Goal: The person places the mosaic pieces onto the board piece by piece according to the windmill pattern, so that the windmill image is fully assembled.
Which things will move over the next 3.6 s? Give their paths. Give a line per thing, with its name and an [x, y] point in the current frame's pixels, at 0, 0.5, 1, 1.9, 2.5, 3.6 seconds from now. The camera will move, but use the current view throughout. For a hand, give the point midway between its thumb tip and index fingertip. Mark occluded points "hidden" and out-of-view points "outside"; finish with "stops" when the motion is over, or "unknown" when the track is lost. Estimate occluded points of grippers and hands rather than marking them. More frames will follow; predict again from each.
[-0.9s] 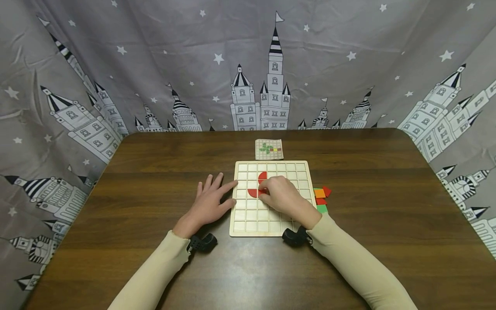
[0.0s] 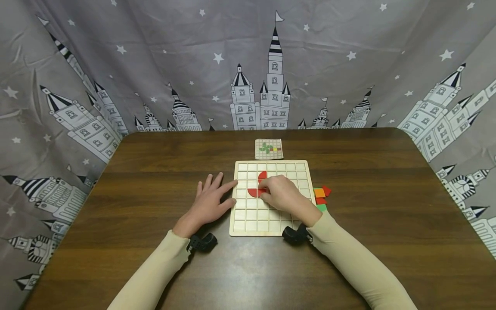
right hand: [251, 192] [251, 191] [251, 193] [251, 194] [251, 193] [276, 183]

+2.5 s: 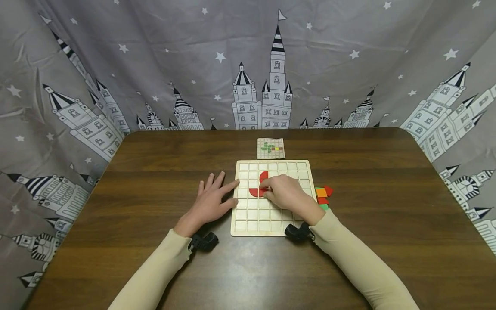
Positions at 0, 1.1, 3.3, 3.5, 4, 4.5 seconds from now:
right hand: [252, 192] [277, 183] [255, 191] [261, 187] [290, 182] [311, 185]

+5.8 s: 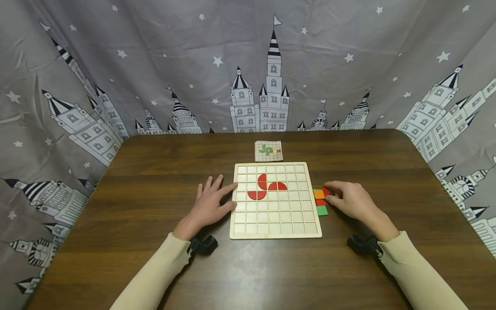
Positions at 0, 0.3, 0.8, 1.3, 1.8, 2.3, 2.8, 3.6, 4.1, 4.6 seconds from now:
right hand: [315, 191] [317, 192] [322, 191] [320, 191] [322, 192] [323, 194] [325, 199] [323, 193] stops

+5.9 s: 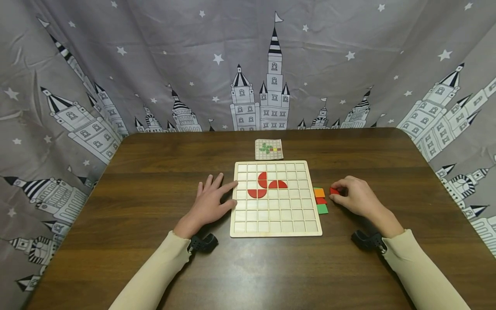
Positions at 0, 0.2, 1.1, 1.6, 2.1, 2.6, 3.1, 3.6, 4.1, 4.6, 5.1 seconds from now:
red quarter-circle tile: [334, 191] [335, 190] [319, 186] [293, 187] [277, 193] [274, 193] stops
right hand: [322, 192] [323, 192] [306, 188] [280, 189] [266, 195] stops

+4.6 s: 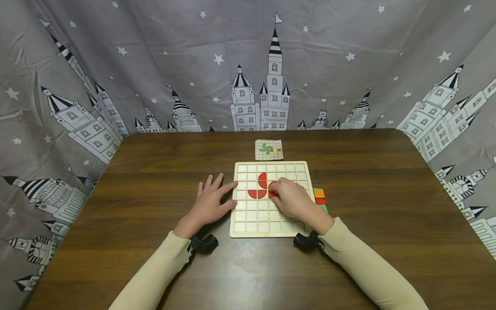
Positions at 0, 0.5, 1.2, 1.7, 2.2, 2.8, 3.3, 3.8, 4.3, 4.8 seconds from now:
right hand: [262, 196] [262, 196] [263, 196] [262, 195] [283, 186] [308, 184] [314, 193] [315, 199] stops

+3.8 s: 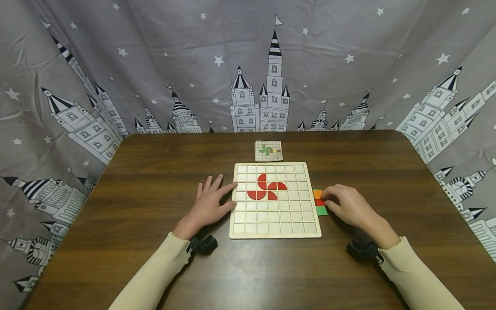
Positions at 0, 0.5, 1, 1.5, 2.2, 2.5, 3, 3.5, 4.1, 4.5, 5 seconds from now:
green square tile: [322, 210] [322, 210] [322, 210] [322, 210] [323, 219] stops
right hand: [314, 200] [313, 200] [311, 200] [310, 202] [307, 204] [307, 207] [309, 204] [310, 204] [314, 206] [312, 209] [310, 209]

